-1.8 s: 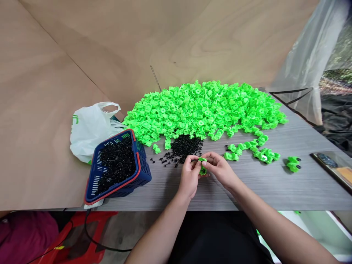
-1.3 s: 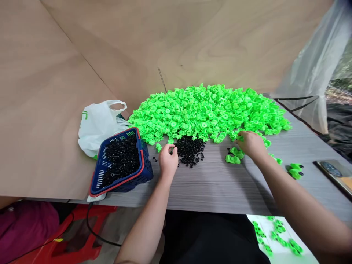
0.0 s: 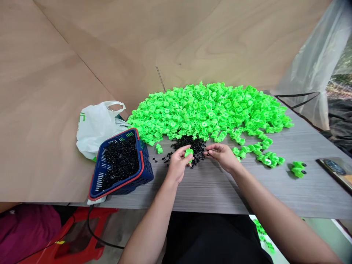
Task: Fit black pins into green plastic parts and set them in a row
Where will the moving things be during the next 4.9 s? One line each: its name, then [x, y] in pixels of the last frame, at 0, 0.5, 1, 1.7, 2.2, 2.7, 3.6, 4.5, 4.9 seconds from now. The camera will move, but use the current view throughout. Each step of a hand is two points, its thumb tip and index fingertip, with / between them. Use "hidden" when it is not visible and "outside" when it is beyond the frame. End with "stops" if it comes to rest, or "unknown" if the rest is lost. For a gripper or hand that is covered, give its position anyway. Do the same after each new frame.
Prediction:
green plastic part: [189, 154] [196, 159] [196, 160] [198, 164] [198, 164] [198, 164] [193, 164] [193, 161] [194, 161]
small black pin: [206, 152] [198, 157] [198, 157] hidden hidden hidden hidden hidden hidden
small black pin: hidden hidden hidden hidden hidden hidden [202, 151] [195, 158] hidden
left hand: [193, 155]/[190, 146] [202, 163]/[198, 152] [202, 164]/[199, 154] [196, 159]/[199, 155] [196, 159]/[199, 155] [197, 161]/[198, 157] [194, 162]/[187, 164] [194, 159]/[193, 154] [193, 157]/[193, 154]
right hand: [208, 151]/[207, 149] [199, 159]/[199, 158] [200, 160]/[198, 160] [201, 160]/[199, 160] [201, 161]/[200, 160] [198, 162]/[202, 158] [202, 151]/[203, 150] [195, 160]/[197, 160] [195, 159]/[197, 159]

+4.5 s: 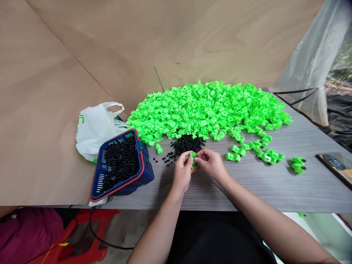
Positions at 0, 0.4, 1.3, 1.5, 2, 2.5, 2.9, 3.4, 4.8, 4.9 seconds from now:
green plastic part: [194, 160] [194, 160] [194, 160] [194, 161] [204, 158] [227, 153] [230, 153] stops
green plastic part: [159, 149] [159, 149] [159, 149] [159, 149] [159, 149] [157, 147] [162, 147] [189, 160] [196, 160] [197, 159]
left hand: [194, 157]/[193, 153] [193, 156]/[193, 153] [193, 157]/[194, 155] [194, 158]/[194, 156] [191, 154]/[187, 155] [166, 151]/[164, 147] [166, 149]/[165, 149] [186, 156]/[190, 156] [199, 157]/[197, 151] [200, 158]/[198, 151]
right hand: [195, 158]/[197, 158] [196, 158]/[197, 158] [196, 160]/[196, 157] [196, 159]/[197, 158] [204, 157]/[203, 155] [230, 156]/[226, 150] [210, 156]/[208, 154] [204, 159]/[202, 158] [202, 154]/[202, 154] [202, 155]/[202, 153]

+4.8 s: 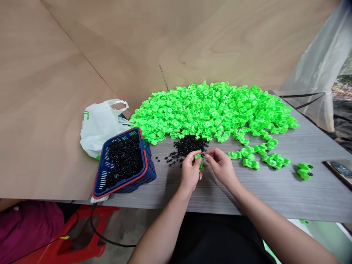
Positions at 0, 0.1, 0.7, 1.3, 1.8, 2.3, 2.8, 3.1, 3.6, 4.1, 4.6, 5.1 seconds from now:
green plastic part: [200, 161] [201, 160] [202, 161] [202, 159] [201, 160] [191, 158] [194, 159] [194, 158] [197, 155] [199, 157] stops
left hand: [203, 158]/[201, 152] [204, 159]/[202, 152] [203, 160]/[204, 152] [202, 157]/[203, 152] [203, 158]/[205, 153] [193, 158]/[187, 153] [196, 157]/[190, 151] [198, 156]/[196, 150] [201, 156]/[199, 149] [198, 155]/[199, 152] [197, 156]/[196, 153] [197, 156]/[197, 153]
right hand: [206, 155]/[206, 155] [206, 156]/[206, 154] [206, 158]/[205, 158] [205, 157]/[204, 156] [203, 157]/[204, 156] [210, 158]/[207, 155] [206, 157]/[207, 157] [204, 152]/[206, 151] [204, 155]/[201, 156] [204, 157]/[200, 159] [201, 158]/[202, 157] [200, 159]/[200, 156]

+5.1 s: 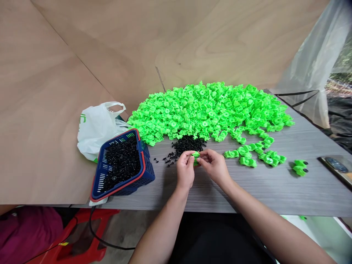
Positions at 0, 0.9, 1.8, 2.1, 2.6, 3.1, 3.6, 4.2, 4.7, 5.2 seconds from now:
green plastic part: [196, 158] [196, 158] [202, 154] [220, 147] [231, 147] stops
green plastic part: hidden hidden hidden hidden [170, 123] [180, 132] [192, 152] [197, 158] stops
left hand: [194, 156]/[194, 153] [196, 157]/[194, 153] [195, 153]/[194, 149] [176, 142]/[176, 141] [178, 130]/[176, 121] [176, 129]/[180, 128] [188, 148]/[191, 151] [204, 159]/[203, 150] stops
right hand: [197, 159]/[198, 156] [199, 157]/[198, 154] [205, 153]/[203, 150] [221, 150]/[219, 144] [212, 151]/[208, 146] [207, 152]/[208, 151] [208, 147]/[208, 145] [202, 152]/[203, 151] [201, 156]/[200, 155] [203, 157]/[201, 155]

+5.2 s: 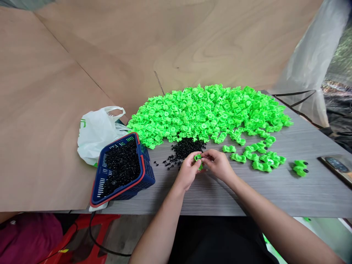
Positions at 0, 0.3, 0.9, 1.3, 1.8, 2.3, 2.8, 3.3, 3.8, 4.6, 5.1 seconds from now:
green plastic part: [199, 161] [198, 162] [198, 162] [195, 159] [191, 160] [192, 159] [195, 158] stops
left hand: [202, 160]/[202, 153] [200, 157]/[202, 154] [200, 159]/[203, 155] [199, 157]/[198, 152] [192, 158]/[187, 156] [194, 158]/[190, 154] [198, 160]/[195, 149] [201, 160]/[198, 151] [200, 159]/[199, 152] [196, 156]/[197, 153] [195, 156]/[198, 153]
right hand: [202, 159]/[201, 158] [202, 159]/[200, 158] [201, 159]/[203, 157] [205, 154]/[206, 154] [204, 159]/[202, 159] [208, 155]/[208, 154] [202, 160]/[204, 159] [202, 159]/[200, 161] [202, 158]/[198, 161] [201, 158]/[200, 157] [199, 158]/[200, 154]

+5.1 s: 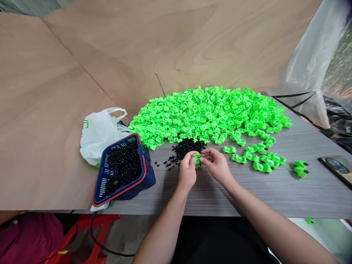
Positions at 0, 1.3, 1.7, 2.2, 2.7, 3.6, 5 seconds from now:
green plastic part: [197, 160] [200, 163] [219, 156] [227, 158] hidden hidden hidden
green plastic part: hidden hidden hidden [204, 139] [201, 137] [202, 139] [196, 156]
left hand: [196, 156]/[199, 153] [198, 159]/[198, 155] [199, 153]/[199, 155] [209, 144]/[205, 140] [201, 139]/[200, 141] [204, 142]/[205, 137] [198, 155]/[198, 147]
right hand: [200, 158]/[201, 155] [202, 162]/[199, 159] [216, 160]/[218, 155] [226, 161]/[225, 154] [209, 152]/[206, 147] [204, 157]/[201, 156] [200, 153]/[199, 152]

